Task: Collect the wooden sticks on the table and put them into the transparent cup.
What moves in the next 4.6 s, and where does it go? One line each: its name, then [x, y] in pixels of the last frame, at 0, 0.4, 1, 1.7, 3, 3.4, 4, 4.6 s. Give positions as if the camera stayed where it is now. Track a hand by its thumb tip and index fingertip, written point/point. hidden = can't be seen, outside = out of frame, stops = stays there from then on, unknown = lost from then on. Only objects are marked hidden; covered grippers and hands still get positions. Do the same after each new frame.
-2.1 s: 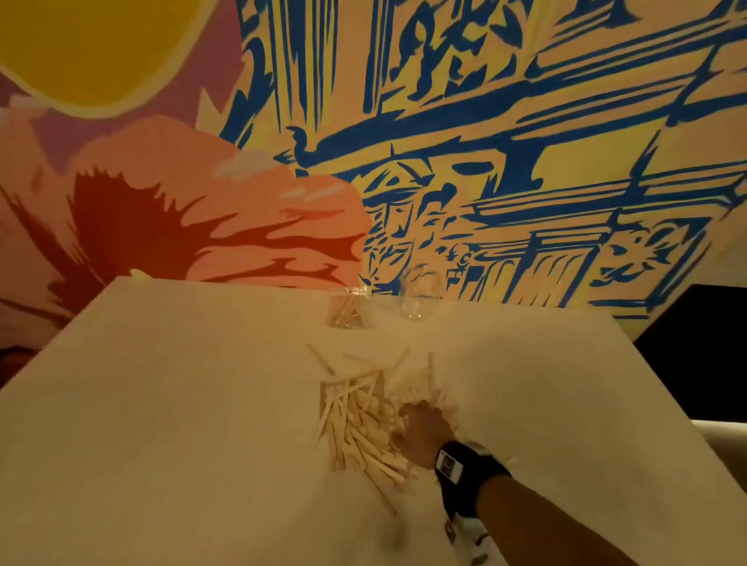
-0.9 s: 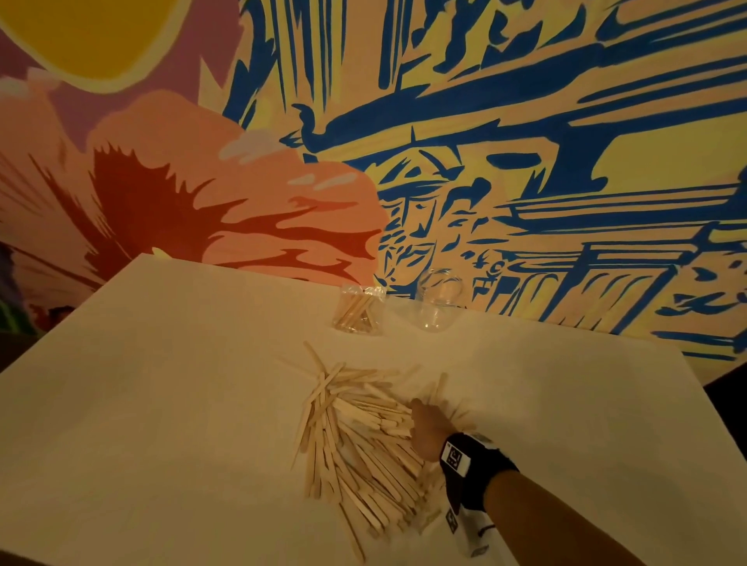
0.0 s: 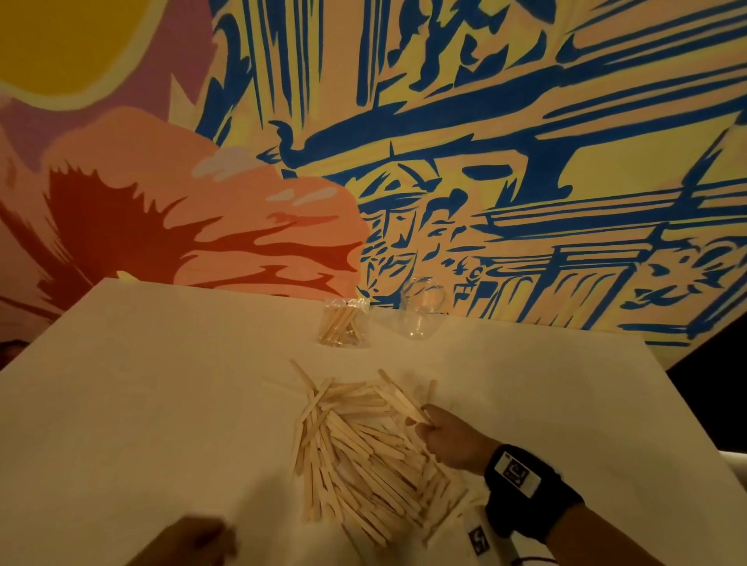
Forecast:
bundle of wooden sticks: hidden [373, 409] [381, 389] [387, 379] [382, 380] [379, 379] hidden hidden

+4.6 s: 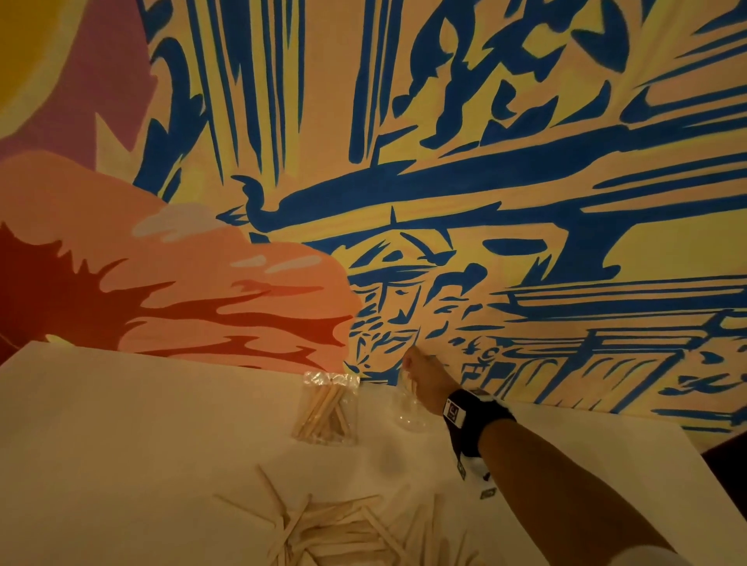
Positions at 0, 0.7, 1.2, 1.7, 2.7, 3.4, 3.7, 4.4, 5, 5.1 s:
bundle of wooden sticks: hidden hidden [326, 535] hidden hidden outside outside [376, 563] outside outside

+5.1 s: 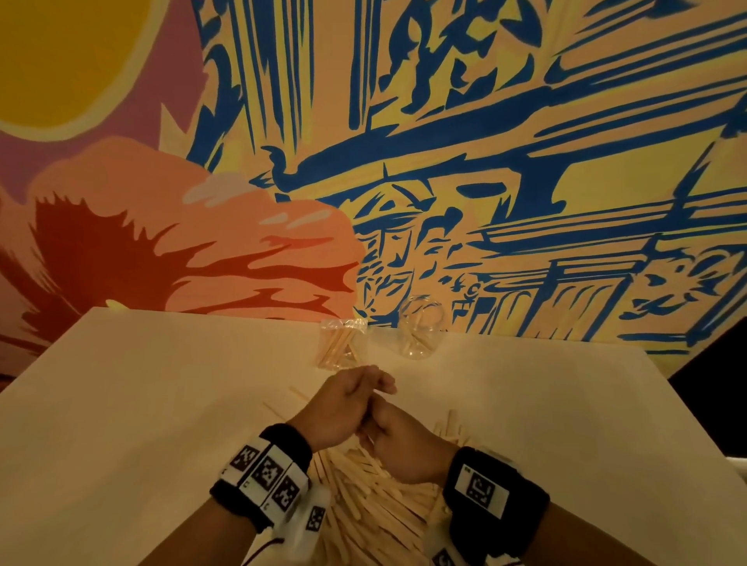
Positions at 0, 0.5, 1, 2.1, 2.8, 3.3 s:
left hand: [376, 366]/[392, 388] [355, 400]/[390, 414] [380, 405]/[396, 430] unknown
right hand: [369, 423]/[356, 431] [384, 369]/[372, 379] [394, 368]/[376, 368] unknown

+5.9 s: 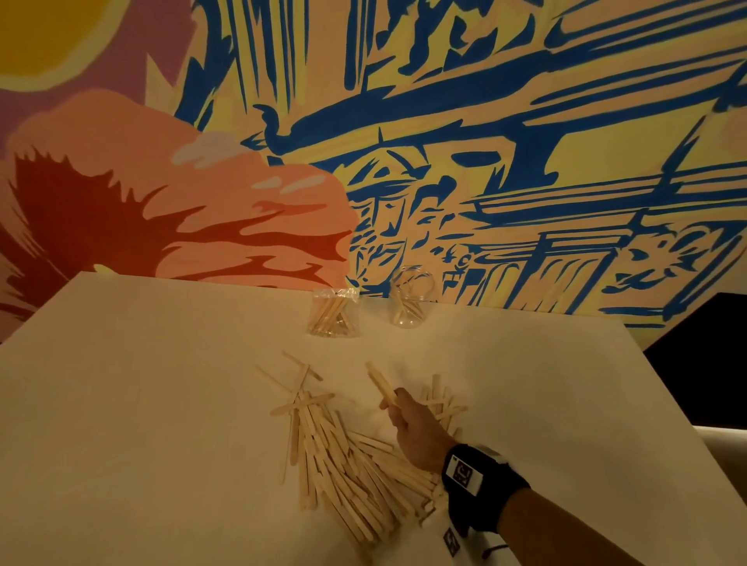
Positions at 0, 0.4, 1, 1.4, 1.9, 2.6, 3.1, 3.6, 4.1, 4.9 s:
bundle of wooden sticks: hidden [346, 429] [378, 405] [376, 398] [376, 396] [376, 393] [369, 389] hidden hidden hidden

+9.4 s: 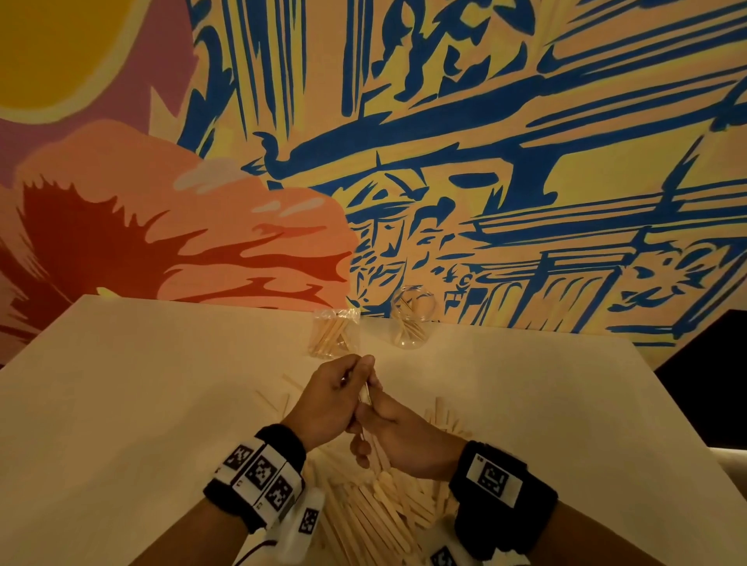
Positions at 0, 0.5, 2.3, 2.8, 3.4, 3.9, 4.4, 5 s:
bundle of wooden sticks: [368, 408] [369, 440] [376, 380] hidden hidden hidden hidden hidden
left hand: [370, 356]/[375, 385] [371, 361]/[392, 382] [342, 371]/[355, 379] unknown
right hand: [353, 399]/[345, 371] [358, 419]/[339, 411] [400, 350]/[397, 348] unknown

